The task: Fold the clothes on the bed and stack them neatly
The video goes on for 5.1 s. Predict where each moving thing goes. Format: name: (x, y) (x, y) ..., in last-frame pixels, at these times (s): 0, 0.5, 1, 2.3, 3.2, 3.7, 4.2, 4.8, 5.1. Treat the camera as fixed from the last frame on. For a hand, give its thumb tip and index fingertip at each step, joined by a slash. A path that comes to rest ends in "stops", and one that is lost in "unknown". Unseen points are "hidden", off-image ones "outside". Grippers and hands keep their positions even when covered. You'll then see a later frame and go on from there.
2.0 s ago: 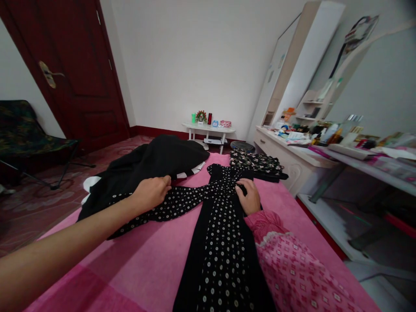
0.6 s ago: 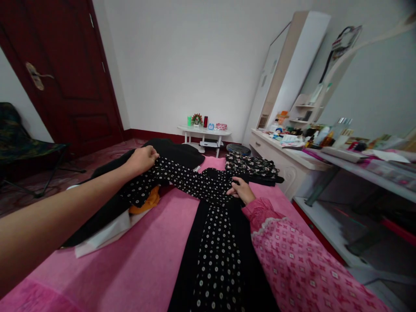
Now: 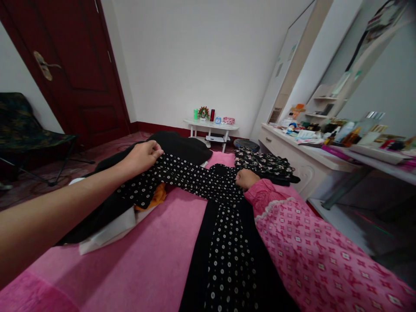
black top with polka-dot sleeves: (228, 225) (229, 234) (246, 290) (243, 260) (243, 232) (239, 224) (235, 221) (241, 227) (242, 254)
left hand: (162, 151)/(160, 153) (168, 154)/(165, 156) outside (262, 241)/(251, 234) (277, 252)/(272, 250) (273, 257)/(274, 251) (275, 265)/(259, 216) (275, 261)/(245, 207) (271, 264)/(246, 207)
right hand: (237, 181)/(236, 181) (227, 195)/(229, 187) (268, 245)/(257, 230) (270, 241)/(264, 238) (256, 188)/(257, 188) (250, 176)/(251, 176) (256, 171)/(255, 171) (244, 191)/(243, 181) (242, 198)/(242, 189)

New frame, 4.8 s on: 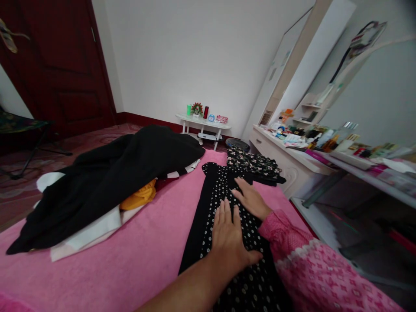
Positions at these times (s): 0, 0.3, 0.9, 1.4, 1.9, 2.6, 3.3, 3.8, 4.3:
black top with polka-dot sleeves: (231, 225) (231, 251) (235, 298) outside outside (240, 294) (241, 301) (241, 287) (229, 232)
left hand: (262, 258)/(236, 206) (259, 261)/(237, 206) outside/(237, 272) outside outside outside/(222, 302) outside (210, 254)/(208, 248) (204, 189)/(202, 181)
right hand: (235, 190)/(234, 181) (233, 197)/(233, 188) outside/(276, 302) outside unknown

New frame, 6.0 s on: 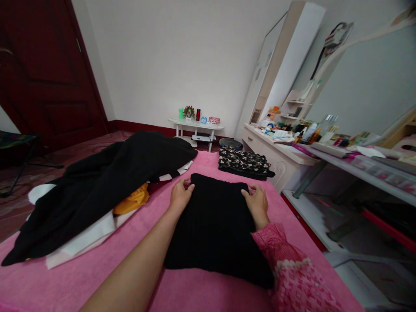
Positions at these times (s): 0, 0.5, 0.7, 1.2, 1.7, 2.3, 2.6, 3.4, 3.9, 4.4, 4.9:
black top with polka-dot sleeves: (218, 227) (218, 225) (237, 162) (211, 203) (211, 203) (210, 203) (209, 202) (212, 203) stops
left hand: (196, 186)/(190, 180) (206, 176)/(201, 174) (198, 154)/(194, 138) (186, 186)/(193, 185) (199, 183)/(193, 172) (186, 180)/(185, 182) (194, 184)/(189, 186) (212, 202)/(216, 204) (231, 210)/(238, 202) (255, 269)/(268, 247) (233, 212)/(236, 215)
right hand: (242, 190)/(248, 188) (243, 181)/(245, 180) (273, 167)/(289, 159) (241, 187)/(242, 190) (226, 195)/(227, 191) (235, 198)/(238, 199) (232, 212)/(232, 198) (234, 195)/(238, 199) (238, 185)/(244, 188) (239, 207)/(244, 205) (245, 209)/(254, 209)

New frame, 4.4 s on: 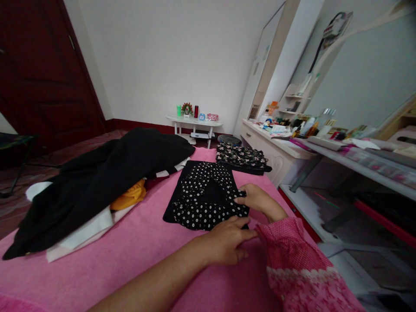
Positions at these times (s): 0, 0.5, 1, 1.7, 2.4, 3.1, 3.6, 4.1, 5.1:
black top with polka-dot sleeves: (207, 196) (209, 196) (207, 194) (206, 193) (208, 196) (207, 196) (214, 195) (220, 185) (242, 136)
left hand: (248, 258)/(261, 237) (227, 205)/(231, 207) (192, 196)/(184, 196) (176, 178)/(176, 175) (199, 184)/(199, 175) (189, 179)/(187, 178) (205, 190)/(200, 183) (248, 244)/(245, 206) (198, 190)/(203, 189)
right hand: (234, 201)/(239, 198) (241, 202)/(249, 202) (199, 229)/(191, 217) (198, 231)/(193, 230) (217, 192)/(220, 180) (228, 186)/(232, 181) (224, 189)/(226, 185) unknown

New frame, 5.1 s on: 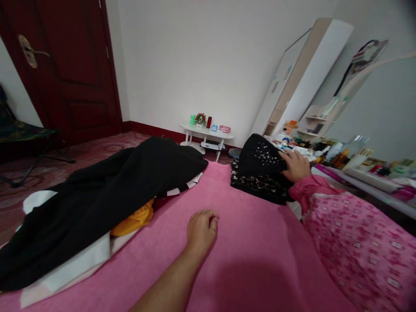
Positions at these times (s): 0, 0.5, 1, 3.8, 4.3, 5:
black top with polka-dot sleeves: (265, 159) (261, 176) (266, 178) stops
black garment with orange lining: (107, 191) (107, 191) (107, 191) (107, 191) (107, 191) (128, 179)
left hand: (213, 221)/(219, 219) (215, 222)/(220, 223) (213, 220)/(218, 217) (196, 232)/(194, 230) (194, 235)/(195, 238) (139, 174)/(133, 160)
right hand: (281, 169)/(279, 153) (251, 175)/(255, 164) (226, 215)/(232, 202) unknown

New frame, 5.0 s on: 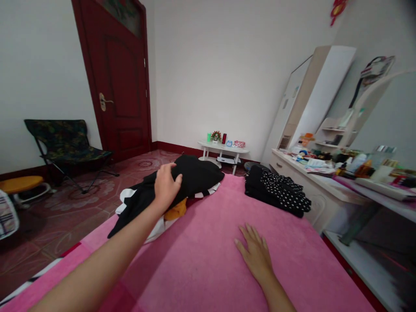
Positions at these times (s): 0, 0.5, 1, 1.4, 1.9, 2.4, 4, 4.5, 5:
black garment with orange lining: (172, 184) (182, 179) (211, 233) (218, 247) (220, 248) (215, 249) (237, 251) (256, 237) (252, 241)
left hand: (183, 178)/(179, 170) (186, 162)/(182, 161) outside/(256, 304) (215, 227)/(211, 211) (212, 239)/(211, 214) (205, 212)/(207, 218) outside/(248, 290) (169, 212)/(181, 212) (222, 170)/(224, 158)
right hand: (238, 241)/(241, 228) (242, 239)/(241, 230) (296, 238)/(274, 229) (253, 236)/(251, 224) (299, 228)/(303, 236) (281, 248)/(279, 240) (265, 272)/(264, 264) unknown

